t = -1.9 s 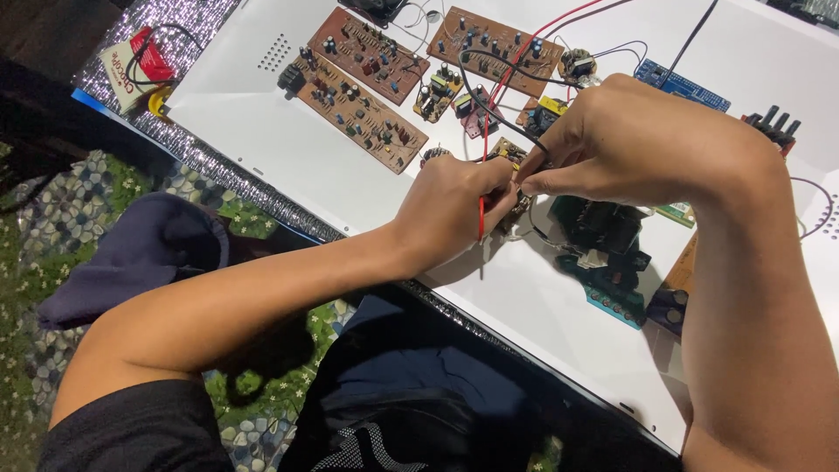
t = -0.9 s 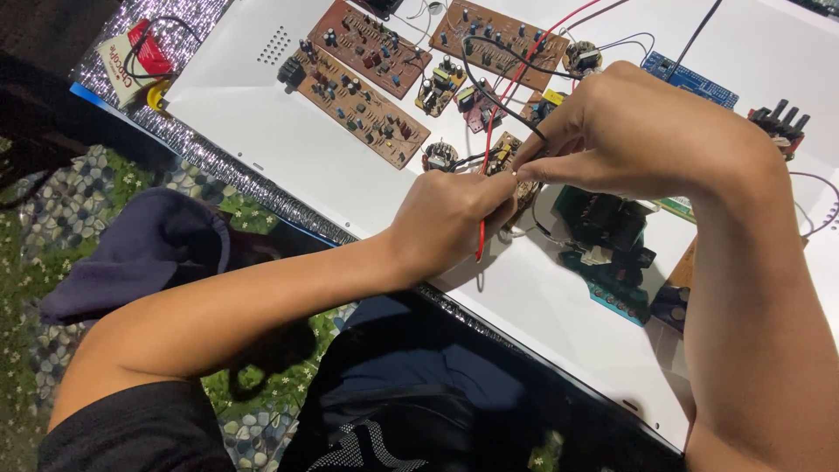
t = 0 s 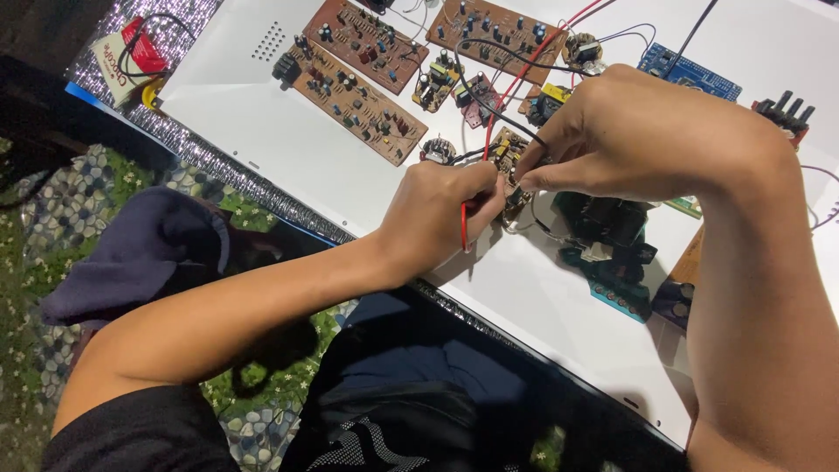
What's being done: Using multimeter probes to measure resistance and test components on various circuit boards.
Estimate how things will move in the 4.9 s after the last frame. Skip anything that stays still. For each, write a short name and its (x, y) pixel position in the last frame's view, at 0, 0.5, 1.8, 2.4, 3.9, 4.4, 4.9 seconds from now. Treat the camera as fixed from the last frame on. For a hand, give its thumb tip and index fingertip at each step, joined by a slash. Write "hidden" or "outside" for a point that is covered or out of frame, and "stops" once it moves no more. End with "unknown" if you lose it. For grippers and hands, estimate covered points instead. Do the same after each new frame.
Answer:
red multimeter probe lead: (465, 206) (468, 205) (471, 183) (472, 183) (462, 174) (464, 176) (476, 170)
black multimeter probe lead: (540, 142) (544, 141) (544, 122) (545, 124) (535, 133) (536, 130) (547, 127)
left hand: (502, 181)/(478, 209) (507, 177)/(483, 209) (510, 155)/(492, 180) (511, 156)/(493, 182) (504, 153)/(485, 176) (504, 156)/(494, 171) (517, 151)/(507, 166)
right hand: (532, 185)/(528, 185) (531, 181)/(531, 181) (536, 161)/(532, 158) (536, 165)/(536, 161) (520, 169)/(520, 166) (522, 170)/(523, 165) (535, 170)/(539, 165)

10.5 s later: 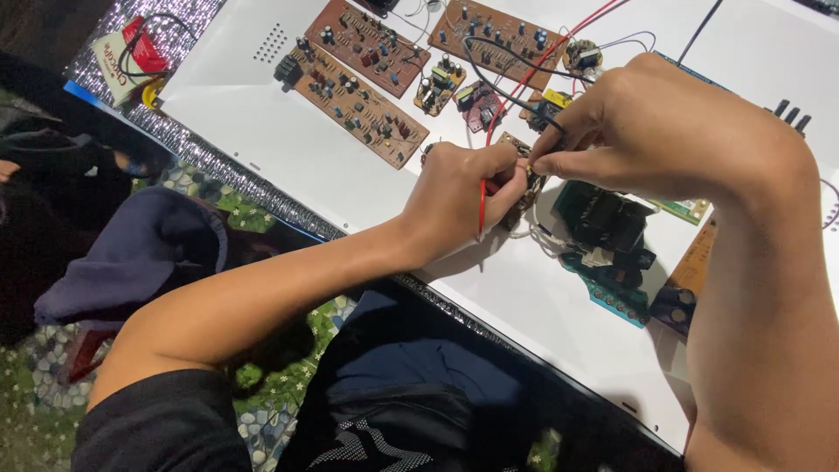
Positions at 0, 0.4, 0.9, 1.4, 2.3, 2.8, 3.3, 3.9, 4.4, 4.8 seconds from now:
red multimeter probe lead: (484, 185) (495, 184) (494, 181) (465, 170) (487, 180) (469, 182) (470, 182) (471, 170) (480, 165) (487, 165)
black multimeter probe lead: (558, 128) (564, 127) (559, 132) (546, 134) (544, 138) (528, 134) (526, 137) (546, 123) stops
small brown circuit board with yellow component and white wires: (527, 187) (527, 191) (511, 187) (492, 190) (501, 167) (506, 166) (507, 165) (521, 168) (516, 170) (517, 179)
left hand: (525, 166)/(504, 190) (522, 167)/(498, 195) (508, 167)/(484, 196) (461, 176)/(463, 207) (511, 166)/(497, 188) (508, 165)/(494, 182) (507, 159)/(487, 191) (510, 146)/(492, 177) (517, 140)/(497, 168) (523, 147)/(503, 171)
right hand: (549, 168)/(546, 167) (548, 172)/(550, 168) (535, 177)/(537, 172) (523, 177)/(525, 174) (522, 177)/(515, 175) (520, 169)/(516, 160) (520, 171)/(524, 166) (552, 152)/(556, 150) (549, 150)/(549, 150) (537, 153)/(538, 149)

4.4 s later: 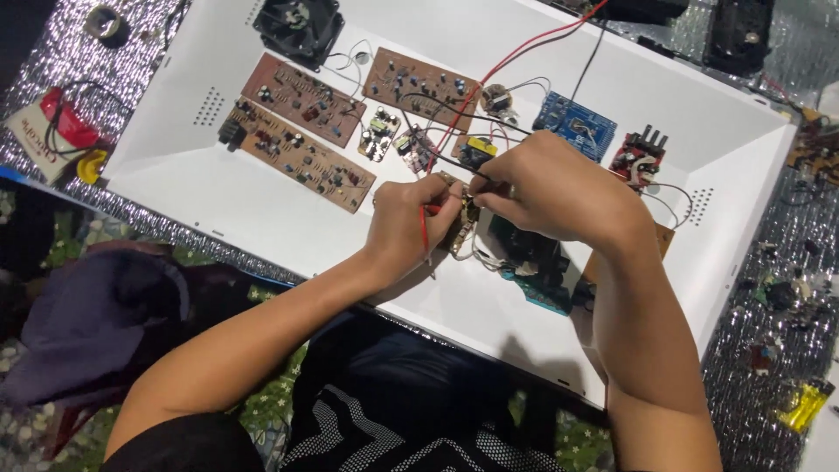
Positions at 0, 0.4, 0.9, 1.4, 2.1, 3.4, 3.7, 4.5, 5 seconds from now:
black multimeter probe lead: (482, 176) (481, 179) (479, 180) (479, 180) (491, 176) (503, 138) (491, 145) (458, 175) (456, 177)
left hand: (457, 187)/(444, 210) (462, 192)/(449, 212) (461, 196)/(454, 216) (459, 192)/(454, 210) (459, 187)/(444, 213) (443, 183)/(423, 215) (442, 183)/(418, 215) (442, 185)/(427, 213) (444, 189)/(428, 214)
right hand: (483, 201)/(483, 197) (475, 205)/(475, 197) (474, 208)/(473, 195) (475, 206)/(473, 197) (476, 204)/(473, 198) (490, 174)/(512, 179) (478, 177)/(486, 173) (452, 200)/(476, 200) (452, 201)/(473, 202)

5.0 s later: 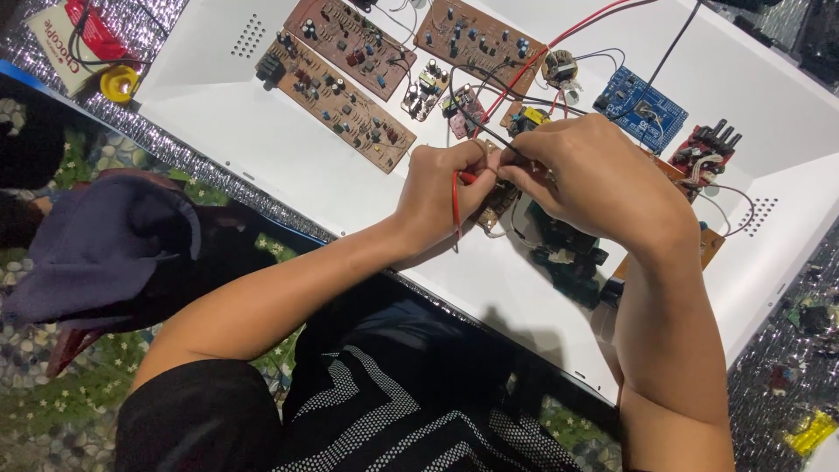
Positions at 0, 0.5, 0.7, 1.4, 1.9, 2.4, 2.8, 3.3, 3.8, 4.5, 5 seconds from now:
red multimeter probe lead: (464, 176) (470, 183) (470, 184) (470, 182) (469, 181) (461, 174) (447, 163) stops
black multimeter probe lead: (513, 148) (517, 150) (518, 150) (518, 153) (515, 151) (521, 140) (533, 132) (516, 136) stops
left hand: (496, 159)/(474, 184) (504, 166)/(479, 188) (505, 166)/(482, 187) (504, 164)/(478, 187) (502, 161)/(473, 186) (500, 148)/(471, 183) (478, 140)/(454, 172) (485, 144)/(459, 178) (485, 143)/(464, 177) (483, 140)/(460, 174) (484, 140)/(457, 174)
right hand: (504, 173)/(525, 178) (505, 174)/(519, 173) (506, 174)/(516, 172) (510, 175)/(514, 173) (509, 174)/(519, 177) (516, 170)/(531, 177) (513, 156)/(525, 156) (500, 160)/(525, 163) stops

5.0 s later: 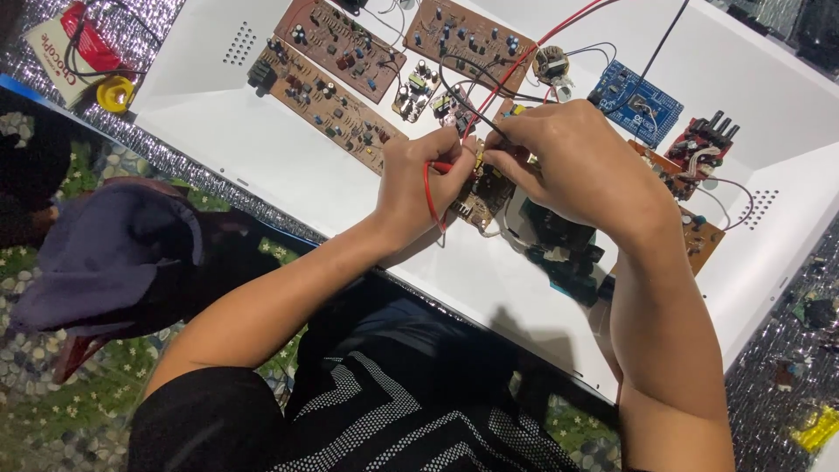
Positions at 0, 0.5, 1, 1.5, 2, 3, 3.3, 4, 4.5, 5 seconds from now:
red multimeter probe lead: (439, 167) (441, 166) (440, 168) (441, 167) (435, 163) (423, 165) stops
black multimeter probe lead: (503, 136) (503, 136) (502, 136) (503, 137) (505, 138) (482, 148) stops
left hand: (472, 139)/(445, 173) (473, 139)/(449, 173) (470, 140)/(449, 173) (473, 138)/(453, 171) (456, 143)/(444, 174) (435, 157)/(427, 181) (439, 155)/(431, 183) (443, 150)/(431, 182) (442, 151)/(435, 184) (442, 151)/(430, 178)
right hand: (486, 158)/(509, 158) (489, 158)/(505, 157) (487, 158)/(506, 157) (489, 159)/(508, 157) (485, 162)/(497, 156) (465, 172)/(488, 168) stops

